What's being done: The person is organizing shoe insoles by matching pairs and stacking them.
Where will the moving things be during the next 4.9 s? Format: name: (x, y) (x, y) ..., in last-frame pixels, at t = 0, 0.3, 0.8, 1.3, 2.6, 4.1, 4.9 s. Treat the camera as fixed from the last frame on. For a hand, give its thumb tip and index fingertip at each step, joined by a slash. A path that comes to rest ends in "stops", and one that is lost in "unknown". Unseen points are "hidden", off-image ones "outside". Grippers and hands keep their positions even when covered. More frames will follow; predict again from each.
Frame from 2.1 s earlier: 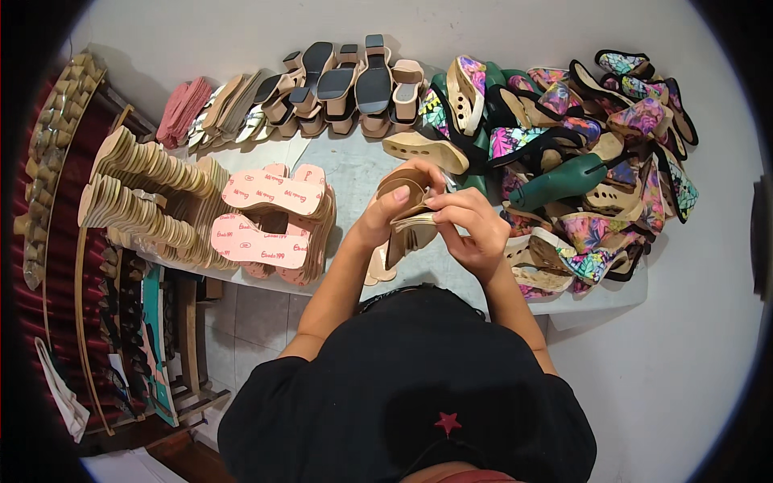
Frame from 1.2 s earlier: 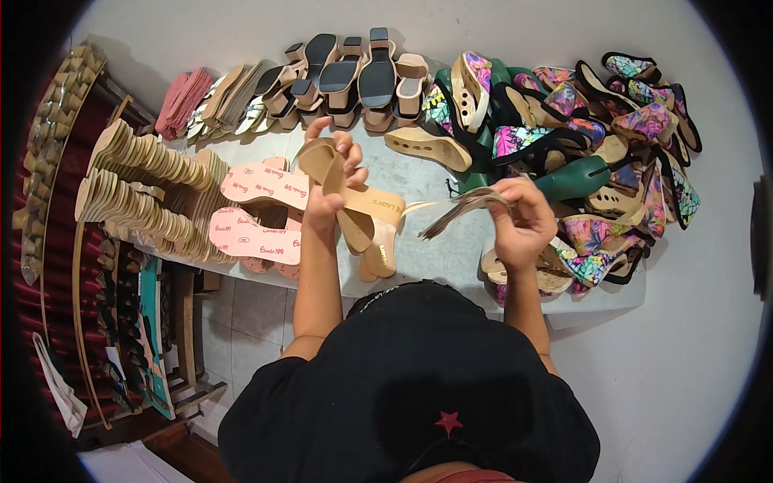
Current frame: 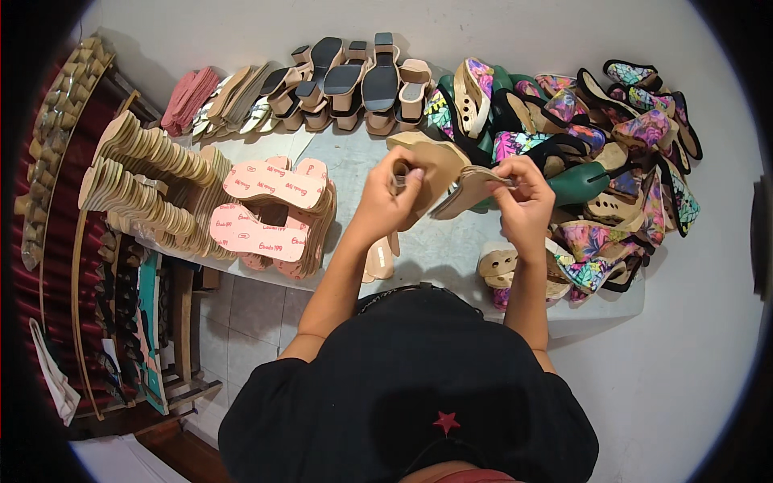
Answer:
stack of tan insoles: (449, 188) (453, 216) (447, 207) (448, 210) (432, 246) (402, 258) (390, 234)
left hand: (421, 172)/(418, 169) (421, 165)/(416, 163) (432, 187)/(438, 169) (435, 193)/(442, 173) (373, 162)/(414, 164) (366, 199)/(431, 208) (352, 181)/(402, 180)
right hand: (488, 184)/(495, 175) (474, 195)/(480, 179) (467, 185)/(473, 168) (464, 187)/(469, 168) (451, 216)/(443, 196) (418, 235)/(420, 215) (421, 238)/(427, 228)

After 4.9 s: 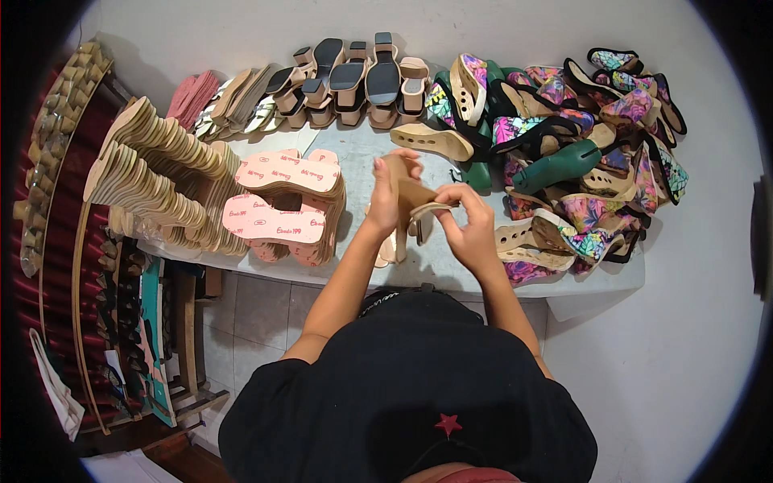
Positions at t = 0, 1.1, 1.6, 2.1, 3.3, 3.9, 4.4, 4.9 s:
stack of tan insoles: (411, 205) (442, 204) (434, 218) (437, 215) (445, 220) (444, 220) (451, 232) (454, 218)
left hand: (374, 157)/(417, 157) (357, 160)/(366, 160) (420, 181)/(425, 176) (424, 182)/(436, 179) (424, 226)/(440, 209) (414, 231)/(434, 217) (409, 228)/(432, 226) (436, 238)/(446, 227)
right hand: (440, 207)/(446, 197) (471, 200)/(476, 194) (450, 196)/(449, 180) (453, 192)/(460, 179) (463, 193)/(471, 180) (467, 193)/(474, 180) (482, 193)/(479, 178) (479, 181)/(479, 168)

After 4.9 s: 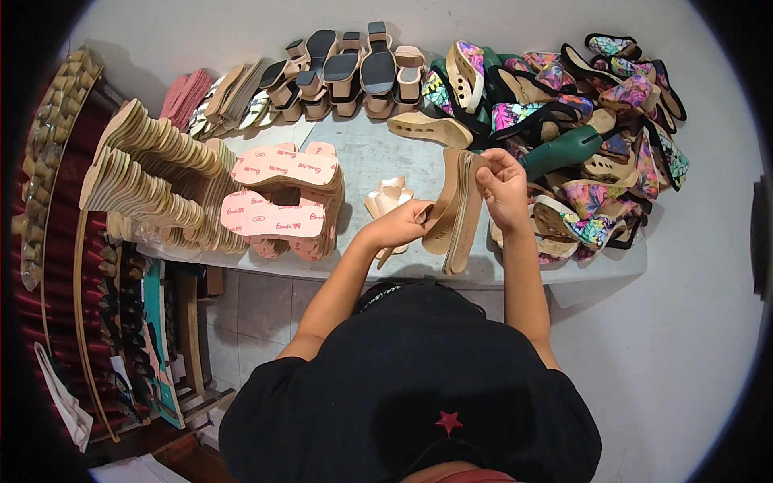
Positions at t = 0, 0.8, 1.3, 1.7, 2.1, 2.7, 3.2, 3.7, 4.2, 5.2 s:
stack of tan insoles: (457, 208) (455, 197) (452, 198) (432, 214) (431, 215) (426, 218) (419, 216) (444, 225) (441, 217) (465, 198)
left hand: (439, 228)/(449, 217) (444, 181)/(451, 169) (432, 179)/(441, 161) (378, 165)/(431, 162) (378, 176)/(443, 165) (390, 175)/(452, 167) (392, 177)/(416, 171) (392, 173)/(409, 180) (421, 173)/(444, 181) (443, 231)/(467, 211)
right hand: (482, 170)/(481, 156) (474, 169)/(480, 156) (467, 164)/(468, 149) (440, 183)/(436, 175) (436, 185)/(435, 174) (429, 200)/(438, 179) (432, 206)/(439, 194) (461, 203)/(467, 190) (451, 187)/(453, 176) (502, 152)/(498, 146)

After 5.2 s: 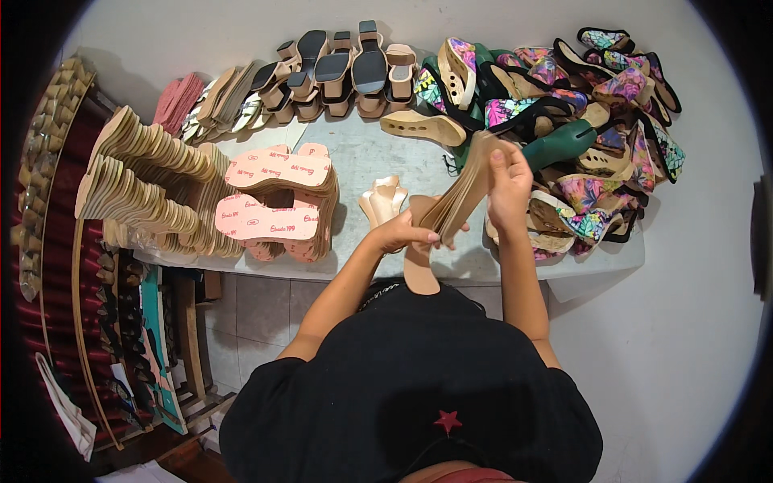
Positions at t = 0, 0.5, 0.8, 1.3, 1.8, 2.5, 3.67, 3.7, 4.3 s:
stack of tan insoles: (459, 196) (461, 195) (462, 189) (461, 212) (447, 237) (428, 213) stops
left hand: (438, 229)/(461, 208) (437, 204)/(474, 200) (451, 203)/(479, 213) (389, 158)/(441, 164) (379, 153)/(435, 157) (384, 160)/(453, 165) (398, 156)/(453, 151) (396, 156)/(452, 151) (386, 156)/(447, 149)
right hand: (495, 148)/(491, 142) (491, 146)/(487, 140) (490, 149)/(483, 143) (482, 168)/(476, 157) (449, 198)/(437, 190) (440, 183)/(434, 171) (436, 183)/(436, 164) (438, 182)/(438, 163) (441, 181)/(444, 164)

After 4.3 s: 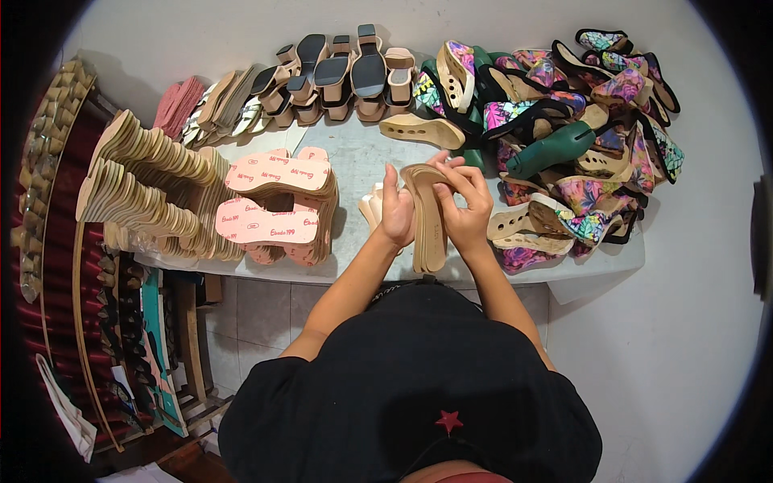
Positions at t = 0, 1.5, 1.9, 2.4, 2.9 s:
stack of tan insoles: (428, 217) (429, 213) (433, 206) (460, 190) (439, 195)
left hand: (385, 160)/(446, 152) (411, 169)/(434, 163) (416, 167)/(434, 172) (367, 147)/(382, 146) (410, 152)/(428, 155)
right hand: (440, 185)/(443, 167) (446, 181)/(445, 167) (452, 181)/(454, 164) (481, 179)/(482, 161) (454, 168)/(460, 156)

